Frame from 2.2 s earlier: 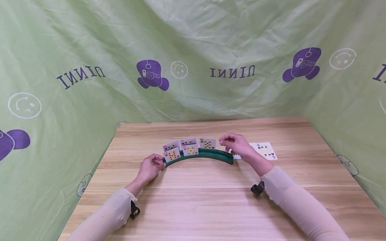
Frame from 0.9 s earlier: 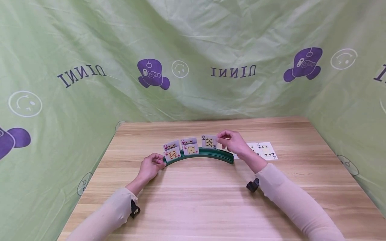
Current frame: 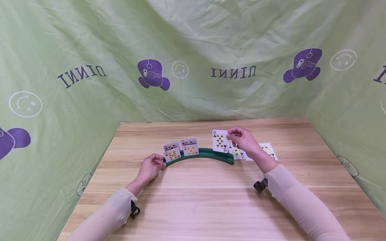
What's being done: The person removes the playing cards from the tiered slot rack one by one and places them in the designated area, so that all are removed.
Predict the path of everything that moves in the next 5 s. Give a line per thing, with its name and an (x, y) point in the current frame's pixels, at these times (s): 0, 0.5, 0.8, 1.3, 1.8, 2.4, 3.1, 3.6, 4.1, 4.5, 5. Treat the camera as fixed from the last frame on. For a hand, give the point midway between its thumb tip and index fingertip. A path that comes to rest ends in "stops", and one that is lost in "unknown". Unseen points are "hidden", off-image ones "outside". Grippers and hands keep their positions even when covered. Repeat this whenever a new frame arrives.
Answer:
black eight playing card: (220, 141) (228, 141) (234, 141) (239, 141) (248, 140) (257, 140) (268, 142) (276, 145) (283, 148) (283, 150) (282, 152)
right hand: (228, 135) (236, 133) (241, 133) (246, 132) (254, 131) (264, 131) (274, 133) (282, 136) (290, 139) stops

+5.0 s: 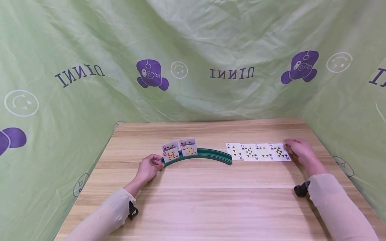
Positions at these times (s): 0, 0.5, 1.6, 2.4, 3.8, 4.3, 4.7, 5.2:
right hand: (287, 140) (274, 139) (246, 142) (233, 143) (213, 147) (207, 148) (203, 148) (201, 148)

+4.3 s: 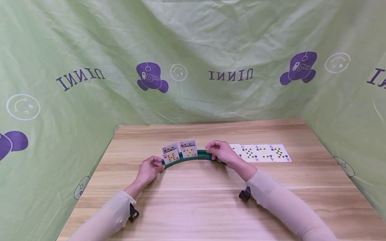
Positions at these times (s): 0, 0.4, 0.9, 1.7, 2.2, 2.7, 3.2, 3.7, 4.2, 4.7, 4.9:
five of diamonds card: (189, 152) (189, 152) (189, 152) (189, 152) (190, 153) (193, 151) (198, 153) (204, 155) (212, 155) (219, 156) (221, 156)
right hand: (207, 150) (203, 150) (201, 150) (197, 149) (196, 149) (199, 147) (205, 146) (210, 147) (218, 147) (226, 148) (229, 149)

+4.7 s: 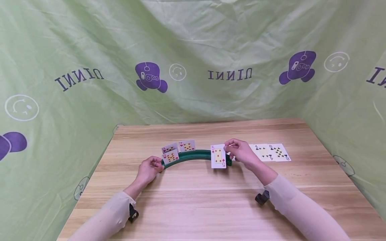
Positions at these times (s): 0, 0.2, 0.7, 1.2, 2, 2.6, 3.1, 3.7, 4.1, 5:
five of diamonds card: (218, 156) (221, 156) (228, 160) (234, 161) (242, 165) (239, 168) (237, 173) stops
right hand: (225, 148) (229, 148) (235, 150) (241, 152) (248, 157) (247, 160) (249, 159) (239, 153) (233, 151) (217, 146)

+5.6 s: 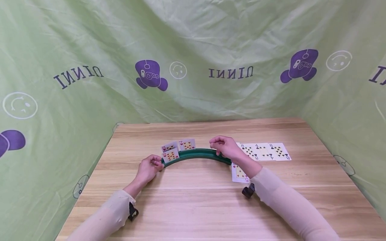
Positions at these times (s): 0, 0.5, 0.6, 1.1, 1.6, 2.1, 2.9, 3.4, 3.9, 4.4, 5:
seven of hearts card: (188, 145) (188, 145) (188, 145) (188, 145) (188, 145) (188, 145) (196, 142) (205, 147) (215, 150) (226, 152) (240, 155)
right hand: (210, 144) (206, 144) (204, 144) (200, 142) (195, 141) (194, 141) (203, 137) (212, 139) (222, 140) (234, 143) (248, 146)

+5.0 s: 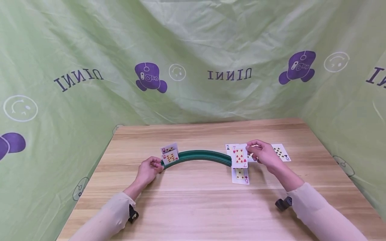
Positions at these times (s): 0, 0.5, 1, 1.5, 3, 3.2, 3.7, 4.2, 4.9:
seven of hearts card: (239, 156) (249, 161) (257, 169) (257, 174) stops
right hand: (248, 147) (256, 152) (264, 159) (262, 164) (242, 153) (237, 153) (222, 151) (208, 149) (193, 151)

